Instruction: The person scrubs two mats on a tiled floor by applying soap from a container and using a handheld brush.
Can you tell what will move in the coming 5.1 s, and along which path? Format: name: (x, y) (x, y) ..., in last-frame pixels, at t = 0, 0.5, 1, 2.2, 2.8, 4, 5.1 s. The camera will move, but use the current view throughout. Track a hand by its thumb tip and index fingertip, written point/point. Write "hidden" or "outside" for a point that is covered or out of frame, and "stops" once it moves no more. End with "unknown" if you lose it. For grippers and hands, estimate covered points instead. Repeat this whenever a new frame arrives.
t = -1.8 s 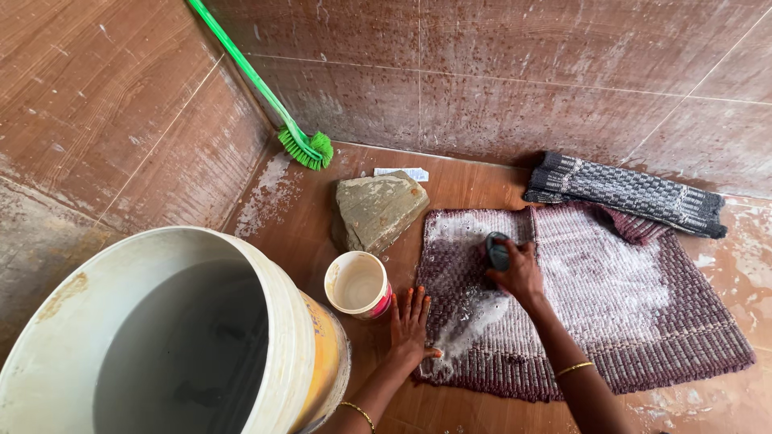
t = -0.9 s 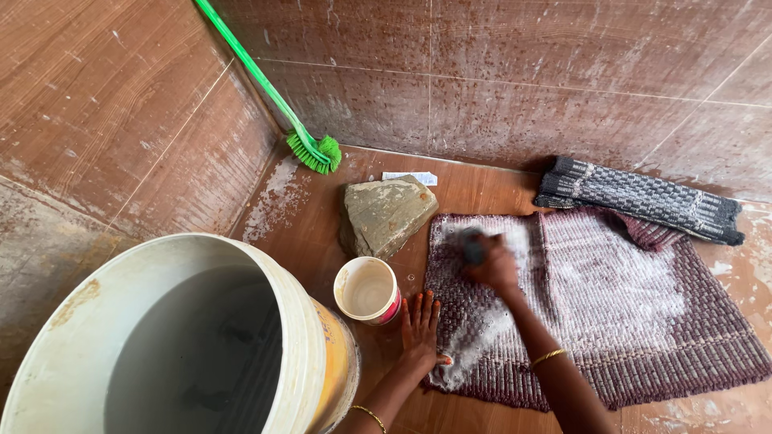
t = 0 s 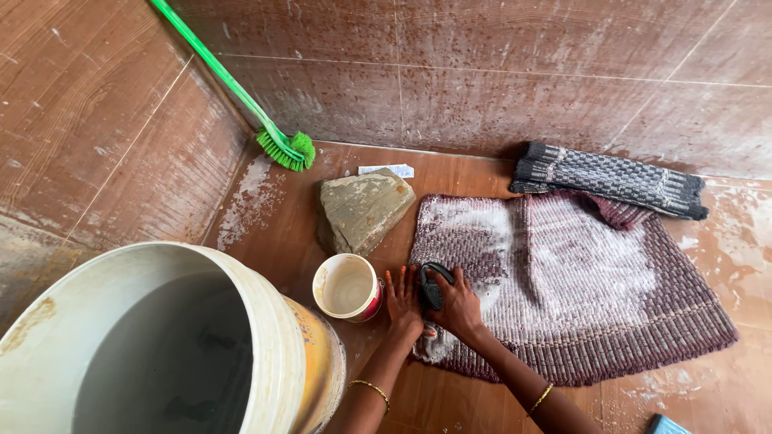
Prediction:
dark handheld scrub brush: (434, 285) (497, 247) (476, 275) (449, 298) (507, 270) (491, 261) (550, 265)
left hand: (428, 328)/(420, 275) (431, 344)/(419, 287) (430, 346)/(418, 285) (420, 326)/(419, 271) (428, 334)/(420, 272) (424, 351)/(423, 311) (451, 319)/(426, 265)
right hand: (434, 309)/(436, 268) (484, 274)/(494, 236) (474, 297)/(476, 259) (452, 326)/(452, 282) (501, 300)/(506, 264) (487, 289)/(491, 251) (540, 288)/(554, 254)

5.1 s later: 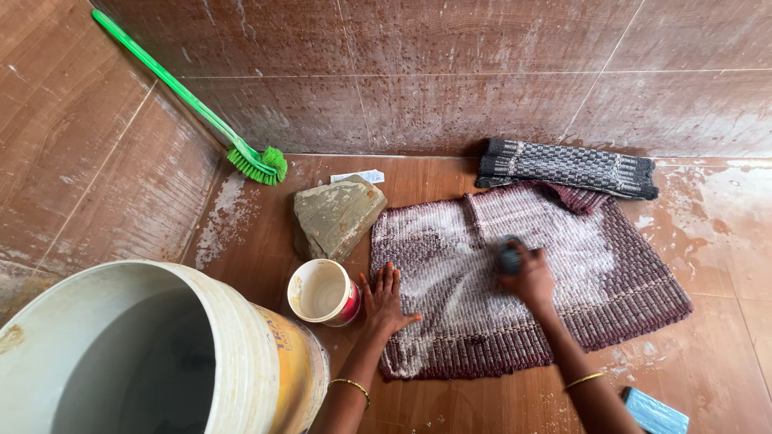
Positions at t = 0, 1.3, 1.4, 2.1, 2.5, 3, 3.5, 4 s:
dark handheld scrub brush: (510, 256) (519, 247) (545, 243) (494, 235) (456, 239) (523, 218) (439, 234) (449, 215)
left hand: (421, 318)/(394, 268) (425, 321)/(393, 295) (420, 309)/(395, 291) (423, 316)/(404, 255) stops
right hand: (503, 279)/(512, 245) (518, 271)/(525, 234) (531, 264)/(545, 232) (493, 260)/(495, 225) (452, 266)/(459, 231) (512, 242)/(525, 208) (443, 256)/(440, 225) (447, 242)/(450, 207)

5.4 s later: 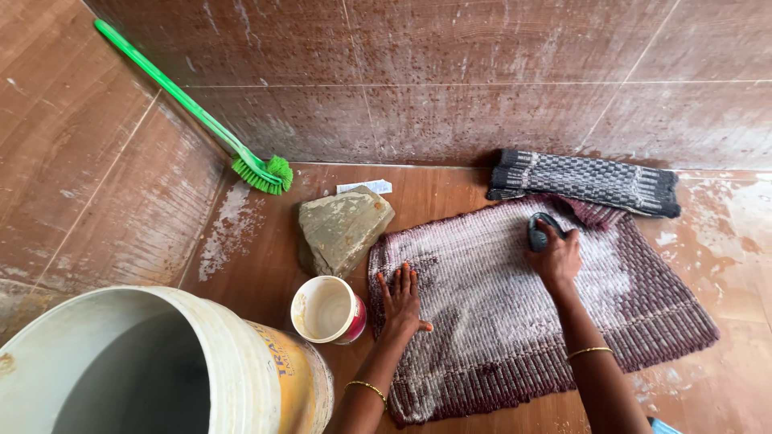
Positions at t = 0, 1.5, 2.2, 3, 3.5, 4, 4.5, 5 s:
dark handheld scrub brush: (542, 233) (502, 300) (551, 256) (517, 278) (499, 300) (601, 300) (510, 327) (558, 323)
maroon and white woven mat: (526, 305) (526, 305) (522, 285) (521, 287) (516, 287) stops
left hand: (433, 334)/(411, 271) (454, 358)/(418, 290) (444, 331)/(420, 266) (451, 345)/(435, 279) (453, 345)/(435, 281) (452, 344)/(436, 280) (460, 350)/(436, 284) (464, 357)/(445, 284)
right hand: (521, 259)/(537, 226) (504, 328)/(501, 287) (542, 279)/(550, 246) (519, 299)/(521, 262) (494, 321)/(502, 283) (578, 324)/(599, 288) (509, 356)/(516, 310) (553, 347)/(576, 312)

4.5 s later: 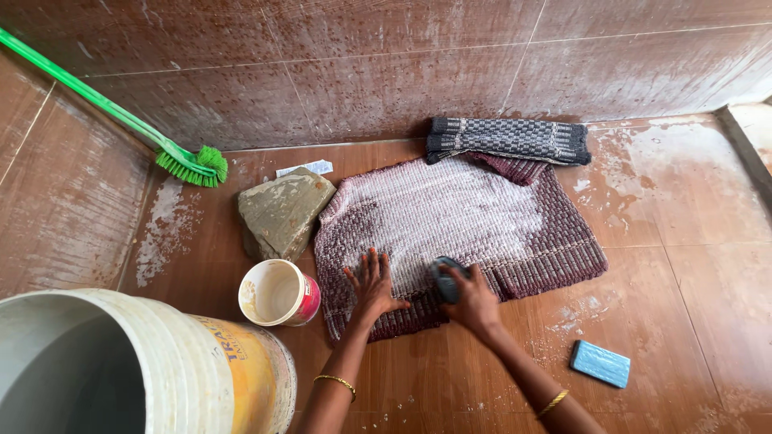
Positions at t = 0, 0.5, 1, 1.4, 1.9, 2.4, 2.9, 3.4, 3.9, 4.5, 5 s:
dark handheld scrub brush: (448, 280) (491, 270) (528, 274) (439, 301) (530, 272) (442, 294) (481, 277) (578, 271) (464, 295) (517, 257) (532, 260)
maroon and white woven mat: (450, 240) (450, 241) (453, 242) (452, 242) (452, 240) (453, 241) (451, 242) (453, 242) (450, 242) (447, 241) (440, 259)
left hand: (409, 311)/(380, 253) (413, 316)/(388, 252) (416, 323)/(391, 255) (398, 311)/(394, 251) (402, 322)/(389, 252) (401, 320)/(390, 252) (402, 320)/(390, 252) (398, 317)/(393, 251) (393, 308)/(392, 253) (398, 289)/(399, 292) (407, 321)/(398, 316)
right hand: (449, 306)/(451, 264) (489, 293)/(505, 258) (519, 299)/(527, 263) (447, 330)/(452, 287) (516, 298)/(525, 261) (455, 321)/(450, 279) (486, 299)/(501, 270) (561, 295)/(580, 261) (475, 318)/(472, 277) (504, 276)/(526, 244) (531, 287)/(537, 250)

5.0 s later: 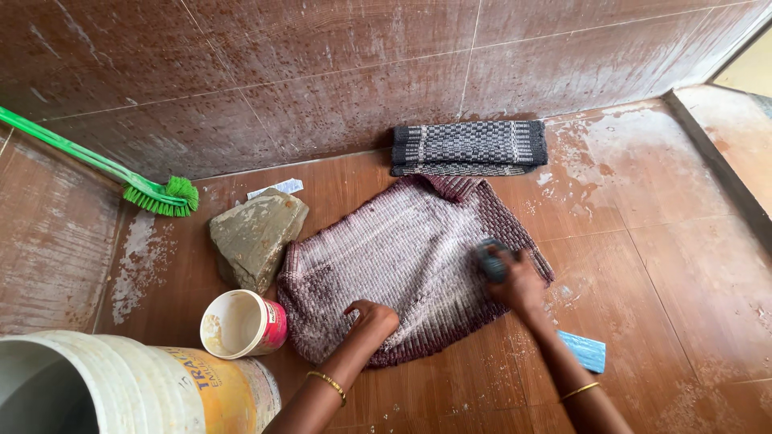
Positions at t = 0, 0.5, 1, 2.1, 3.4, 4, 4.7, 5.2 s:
dark handheld scrub brush: (492, 260) (410, 280) (500, 226) (390, 239) (366, 239) (370, 232) (384, 218) (432, 190)
maroon and white woven mat: (408, 268) (409, 274) (403, 281) (406, 304) (404, 295) stops
left hand: (381, 334)/(372, 330) (394, 257)/(390, 236) (398, 289)/(377, 250) (378, 302)/(358, 269) (361, 321)/(353, 255) (364, 313)/(354, 252) stops
right hand: (494, 286)/(495, 249) (418, 303)/(412, 268) (485, 252)/(498, 218) (396, 264)/(388, 223) (379, 259)/(364, 225) (378, 255)/(368, 220) (390, 243)/(382, 208) (427, 218)/(428, 184)

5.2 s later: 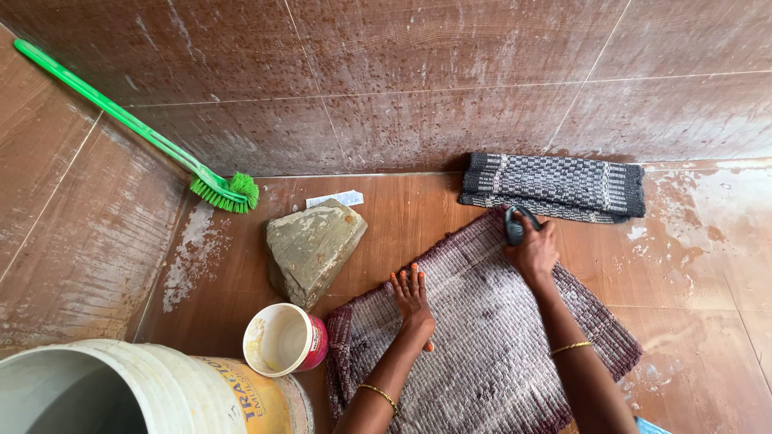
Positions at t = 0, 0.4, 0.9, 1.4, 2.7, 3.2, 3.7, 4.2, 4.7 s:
dark handheld scrub brush: (519, 225) (454, 264) (501, 254) (544, 254) (503, 293) (503, 299) (594, 287) (525, 306) (504, 316)
left hand: (421, 350)/(420, 273) (422, 353)/(421, 274) (421, 350)/(421, 272) (425, 356)/(421, 272) (434, 354)/(428, 273) (428, 325)/(455, 278) (431, 320)/(456, 281) stops
right hand: (508, 255)/(516, 218) (462, 291)/(456, 251) (497, 280)/(505, 243) (531, 282)/(544, 244) (506, 324)/(505, 278) (503, 330)/(504, 286) (574, 315)/(589, 275) (532, 336)/(531, 291) (512, 347)/(511, 302)

